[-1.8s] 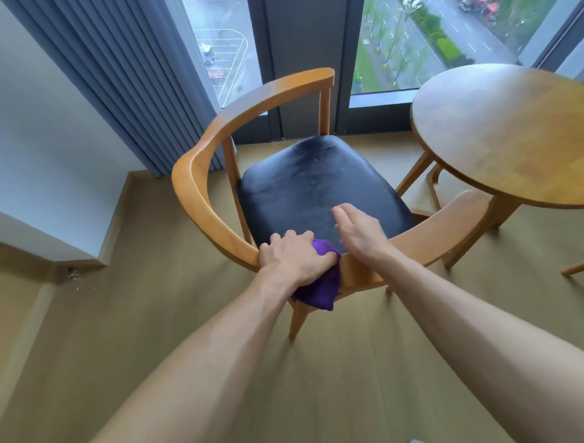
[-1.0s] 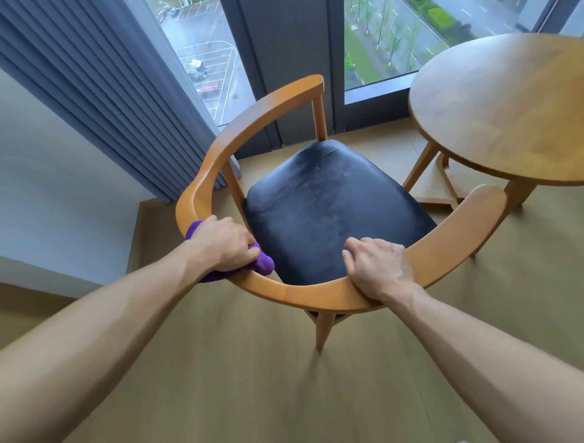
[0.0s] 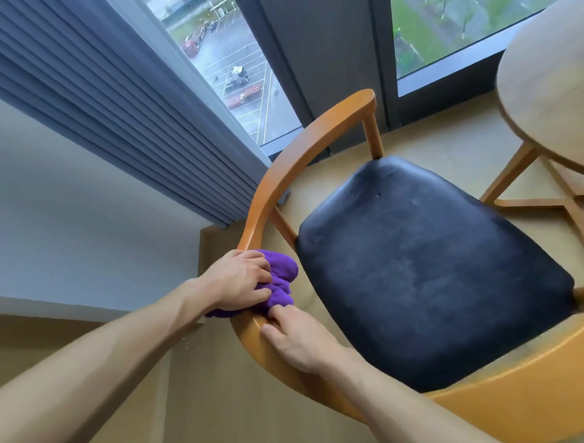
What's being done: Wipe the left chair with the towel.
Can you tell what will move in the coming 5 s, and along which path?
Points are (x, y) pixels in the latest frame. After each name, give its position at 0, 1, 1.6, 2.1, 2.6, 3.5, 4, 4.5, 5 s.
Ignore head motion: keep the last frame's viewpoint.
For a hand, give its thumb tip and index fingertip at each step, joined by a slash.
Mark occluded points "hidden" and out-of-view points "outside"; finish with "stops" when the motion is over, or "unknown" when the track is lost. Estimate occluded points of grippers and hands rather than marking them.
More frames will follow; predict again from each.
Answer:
purple towel: (269, 281) (288, 204) (313, 173) (328, 162) (349, 144) (352, 112) (348, 109) (305, 140) (290, 151)
left hand: (272, 286)/(267, 287) (281, 218)/(279, 213) (303, 186)/(306, 176) (320, 168)/(321, 160) (340, 152)/(342, 145) (348, 116)/(352, 96) (348, 98)/(349, 97) (302, 125)/(315, 124) (287, 131)/(302, 128)
right hand: (263, 324)/(270, 326) (244, 232)/(257, 231) (269, 191)/(276, 193) (275, 173)/(289, 179) (279, 171)/(296, 166) (279, 174)/(302, 157) (310, 144)/(322, 125) (315, 135)/(330, 117) (312, 139)/(329, 114)

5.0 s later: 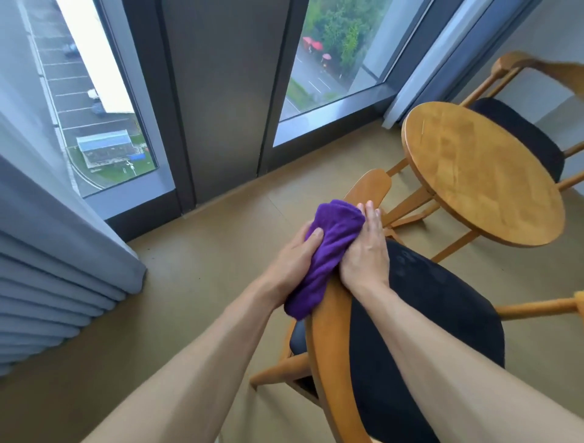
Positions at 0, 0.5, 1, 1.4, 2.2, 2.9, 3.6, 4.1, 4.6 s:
purple towel: (327, 254) (360, 191) (335, 238) (341, 224) (318, 326) outside outside outside outside
left hand: (324, 226)/(329, 217) (364, 170)/(368, 169) (335, 213)/(339, 202) (340, 205)/(347, 198) (302, 298)/(312, 283) (331, 435)/(309, 392) outside/(327, 429) outside outside
right hand: (343, 230)/(368, 199) (350, 224)/(367, 195) (347, 225)/(366, 202) (352, 224)/(366, 203) (335, 300)/(340, 265) (382, 439)/(365, 419) outside outside outside

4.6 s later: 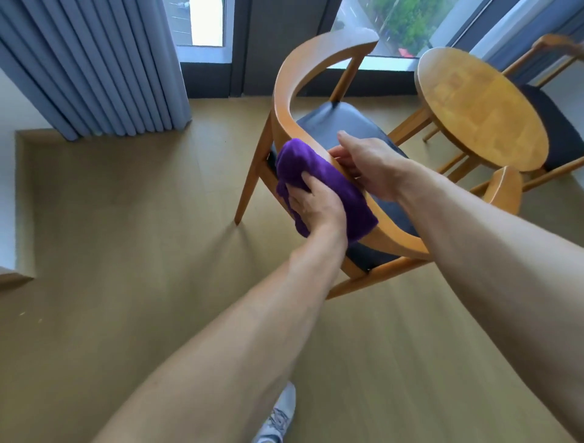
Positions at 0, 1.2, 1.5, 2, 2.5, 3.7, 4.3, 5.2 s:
purple towel: (327, 189) (367, 219) (371, 228) (406, 249) (407, 250) (486, 234) (508, 204) (504, 169)
left hand: (301, 174)/(288, 179) (349, 207)/(343, 214) (347, 186)/(342, 204) (359, 176)/(339, 186) (367, 194)/(345, 203) (475, 221)/(458, 236) (484, 218)/(464, 234) (485, 218)/(464, 233)
right hand: (338, 134)/(320, 163) (370, 217)/(345, 231) (384, 204)/(363, 243) (414, 229)/(412, 258) (412, 229)/(429, 264) (490, 229)/(496, 235) (510, 201)/(514, 207) (503, 171)/(510, 166)

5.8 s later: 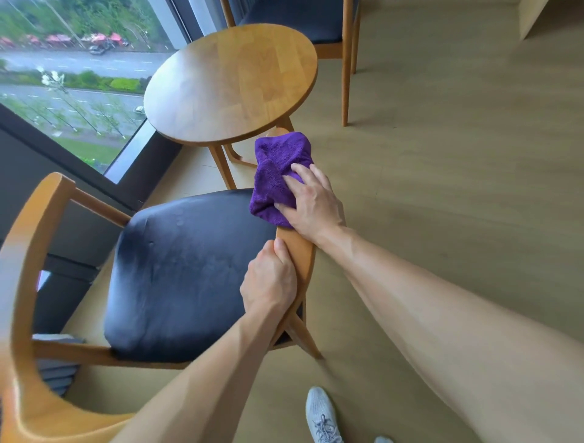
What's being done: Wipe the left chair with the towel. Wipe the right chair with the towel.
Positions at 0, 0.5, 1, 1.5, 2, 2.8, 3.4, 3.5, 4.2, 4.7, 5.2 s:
purple towel: (279, 176) (280, 181) (286, 220) (219, 361) (279, 254) (256, 319) (282, 231) (279, 230) (172, 165) hidden outside
left hand: (274, 235)/(286, 255) (253, 248)/(263, 247) (237, 232)/(249, 226) (210, 279)/(223, 296) (212, 302)/(213, 293) (164, 314)/(190, 288) (177, 302)/(193, 287) (189, 300)/(199, 289) (153, 98)/(150, 83) unknown
right hand: (277, 202)/(283, 177) (274, 201)/(282, 180) (272, 250)/(283, 218) (190, 377)/(222, 369) (254, 269)/(275, 242) (227, 335)/(254, 314) (254, 235)/(270, 220) (249, 232)/(268, 220) (187, 118)/(213, 151) unknown

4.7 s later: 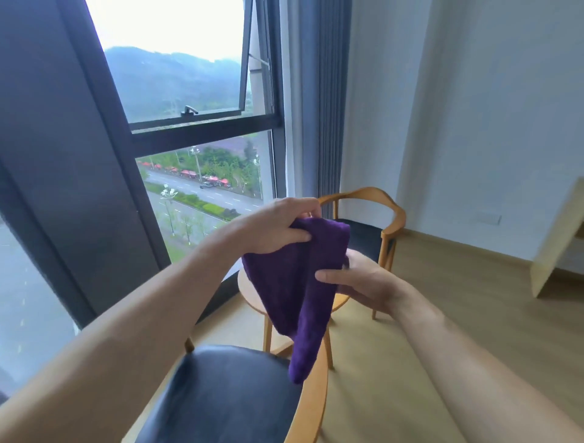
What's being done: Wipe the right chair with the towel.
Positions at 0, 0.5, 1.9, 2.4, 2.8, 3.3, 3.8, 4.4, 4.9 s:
purple towel: (297, 283) (368, 238) (392, 194) (359, 201) (347, 227) (344, 238) (338, 237) (325, 233) (327, 231)
left hand: (308, 233)/(316, 226) (366, 180)/(372, 178) (392, 180)/(394, 183) (357, 193)/(359, 194) (356, 231)/(350, 231) (354, 235)/(345, 234) (341, 233)/(339, 231) (328, 224)/(323, 227) (326, 221)/(319, 225)
right hand: (310, 277)/(306, 256) (380, 235)/(365, 231) (402, 180)/(398, 183) (363, 196)/(362, 194) (361, 224)/(356, 223) (350, 205)/(344, 198) (351, 233)/(344, 225) (348, 230)/(341, 223) (347, 227)/(341, 222)

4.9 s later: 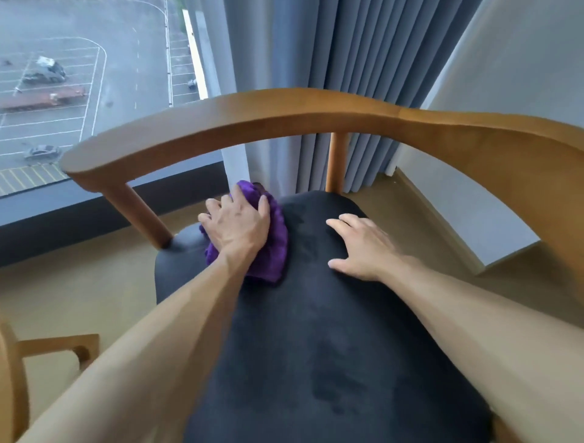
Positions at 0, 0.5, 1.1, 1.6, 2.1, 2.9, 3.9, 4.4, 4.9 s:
purple towel: (250, 235) (314, 227) (343, 232) (255, 246) (189, 244) (171, 329) (180, 270) (242, 307) (289, 367)
left hand: (263, 199)/(241, 198) (341, 222)/(331, 195) (362, 246)/(368, 209) (278, 251)/(271, 230) (186, 265)/(191, 233) (197, 346)/(172, 317) (208, 271)/(191, 250) (265, 335)/(259, 299) (341, 392)/(320, 351)
right hand: (329, 261)/(330, 220) (363, 241)/(352, 227) (384, 241)/(384, 211) (363, 256)/(349, 232) (335, 283)/(338, 241) (337, 283)/(338, 240) (331, 283)/(339, 241) (330, 286)/(340, 243) (289, 294)/(266, 271)

